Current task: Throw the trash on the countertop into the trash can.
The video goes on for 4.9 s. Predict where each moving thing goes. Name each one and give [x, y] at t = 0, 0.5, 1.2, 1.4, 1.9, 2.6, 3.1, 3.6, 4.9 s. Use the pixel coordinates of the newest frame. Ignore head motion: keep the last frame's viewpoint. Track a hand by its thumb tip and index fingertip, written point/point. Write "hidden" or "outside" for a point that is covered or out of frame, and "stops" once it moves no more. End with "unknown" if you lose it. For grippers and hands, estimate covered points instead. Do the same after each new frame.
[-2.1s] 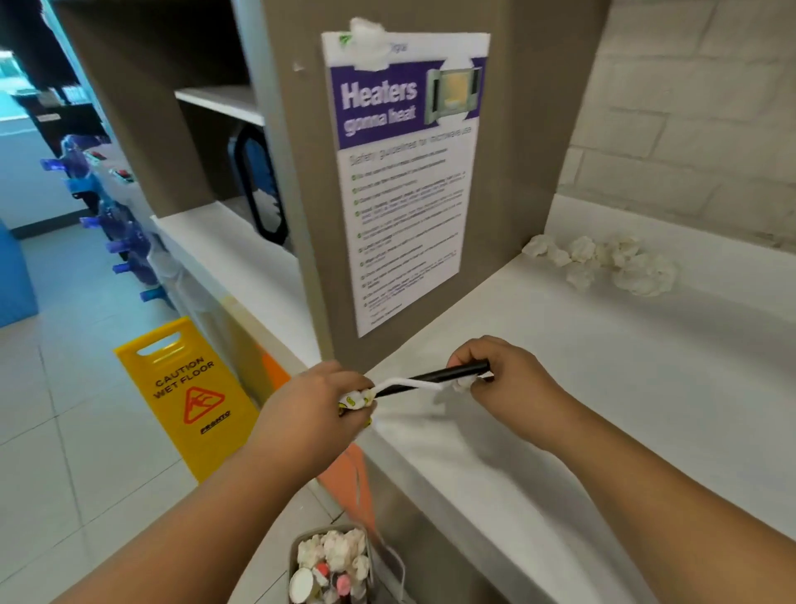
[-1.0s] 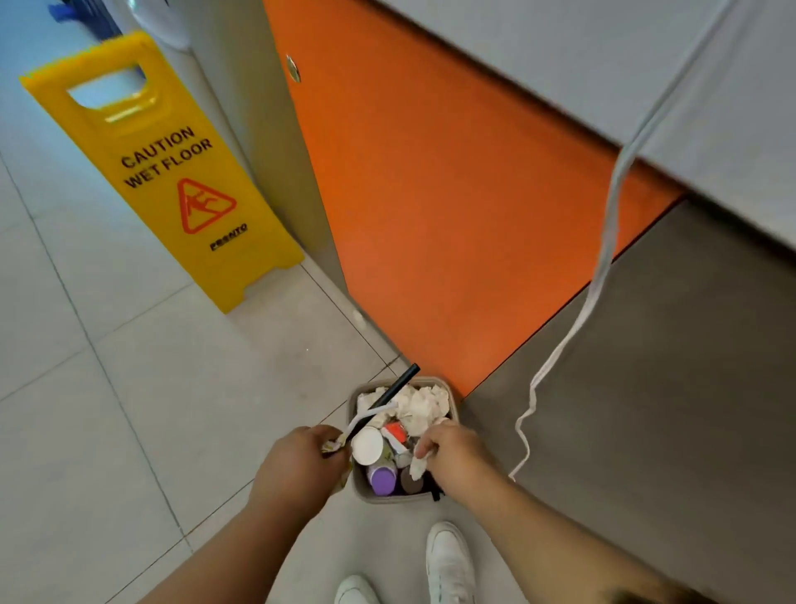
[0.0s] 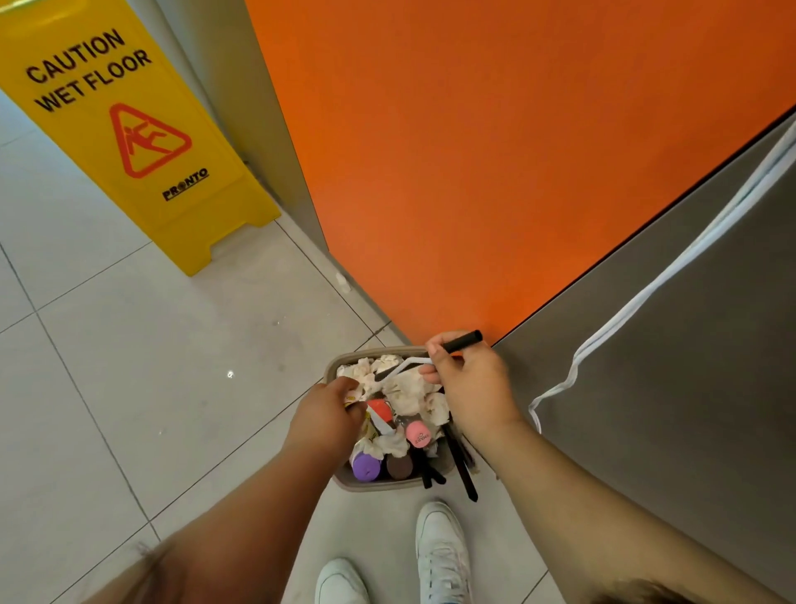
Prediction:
black and white straws: [429, 356] [404, 375] [408, 384] [410, 387] [411, 393] [396, 397] [404, 398] stops
yellow printed wrapper: [356, 394] [376, 400] [363, 363] [380, 370] [359, 374] stops
left hand: [360, 395]/[356, 375] [386, 397]/[378, 378] [378, 365]/[345, 339] [375, 386]/[367, 353] [392, 420]/[379, 380] [359, 405]/[364, 367] unknown
right hand: [435, 344]/[430, 347] [397, 379]/[393, 379] [398, 388]/[391, 386] [398, 389]/[390, 388] [399, 394]/[394, 390] [406, 377]/[397, 381] unknown

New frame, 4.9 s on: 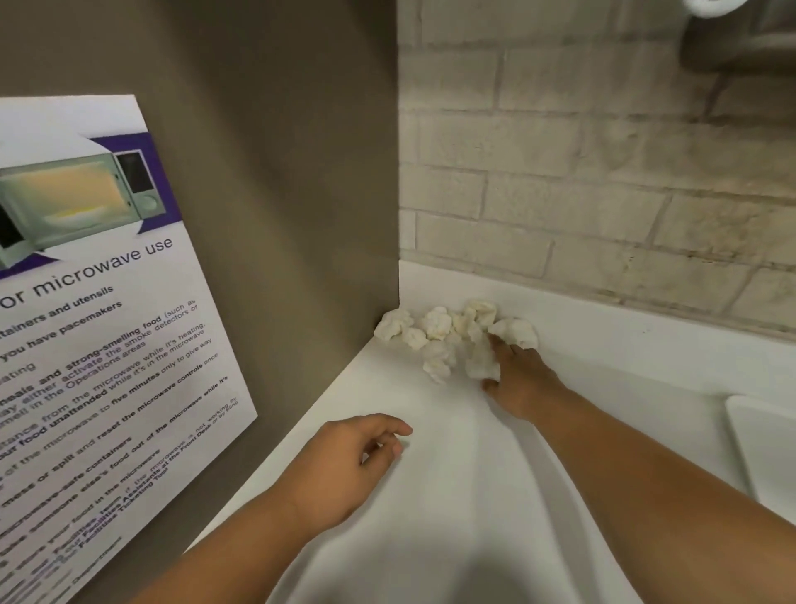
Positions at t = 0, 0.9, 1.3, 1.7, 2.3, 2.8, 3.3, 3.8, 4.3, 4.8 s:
crumpled white tissue ball: [483, 359] [378, 399] [384, 402] [388, 389] [342, 463] outside outside outside outside outside
large crumpled white tissue: [517, 333] [517, 333] [517, 333] [509, 346] [464, 404] outside outside outside outside outside
left hand: [398, 442]/[418, 437] [381, 410]/[386, 376] [404, 408]/[400, 388] [395, 394]/[396, 367] [348, 458]/[350, 413] outside outside outside outside outside
right hand: [481, 377]/[490, 337] [435, 378]/[423, 346] [470, 373]/[454, 370] [529, 363]/[514, 325] [488, 416]/[475, 393] outside outside outside outside outside

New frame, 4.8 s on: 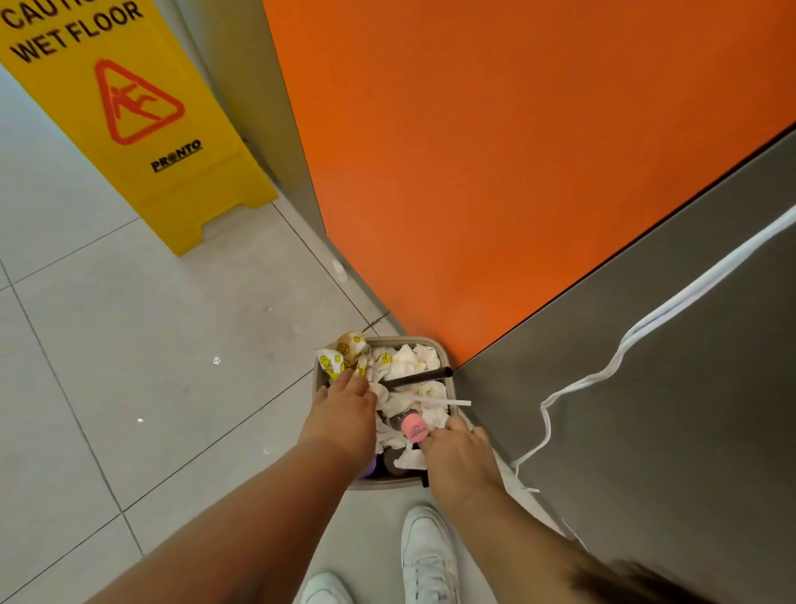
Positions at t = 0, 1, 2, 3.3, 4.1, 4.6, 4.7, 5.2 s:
crumpled white tissue ball: [377, 396] [360, 481] stops
large crumpled white tissue: [415, 457] outside stops

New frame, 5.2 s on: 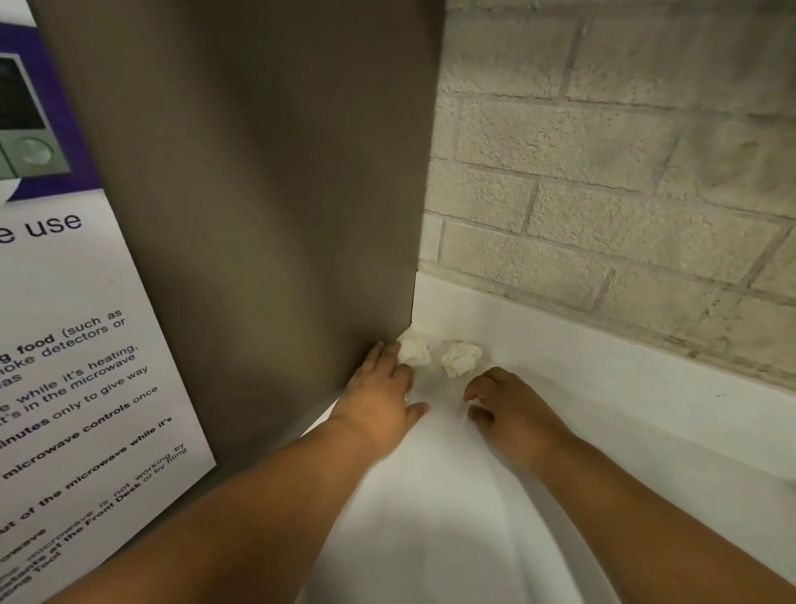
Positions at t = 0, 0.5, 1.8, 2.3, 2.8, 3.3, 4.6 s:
crumpled white tissue wad: hidden hidden [400, 427] outside outside hidden outside
crumpled white tissue clump: [475, 403] [457, 362] [529, 455] [583, 597] outside hidden outside
small crumpled white tissue: hidden hidden [398, 420] [334, 568] outside outside outside
left hand: [427, 398]/[409, 372] [420, 374]/[421, 323] [406, 438]/[401, 393] outside/[347, 543] outside unknown
right hand: [469, 405]/[461, 396] [468, 364]/[446, 328] [536, 467]/[506, 427] [554, 581]/[537, 532] outside unknown

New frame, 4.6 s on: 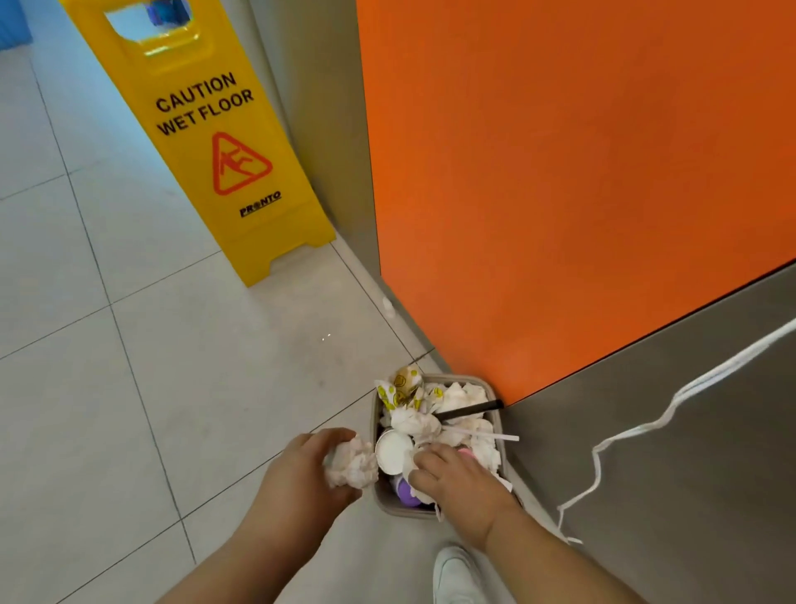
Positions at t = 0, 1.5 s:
crumpled white tissue wad: [352, 463] [418, 431]
crumpled white tissue clump: [419, 469] [435, 475]
small crumpled white tissue: [352, 463] [418, 431]
left hand: [360, 486]/[361, 432] [423, 446]/[409, 407]
right hand: [452, 531]/[421, 497] [449, 466]/[434, 437]

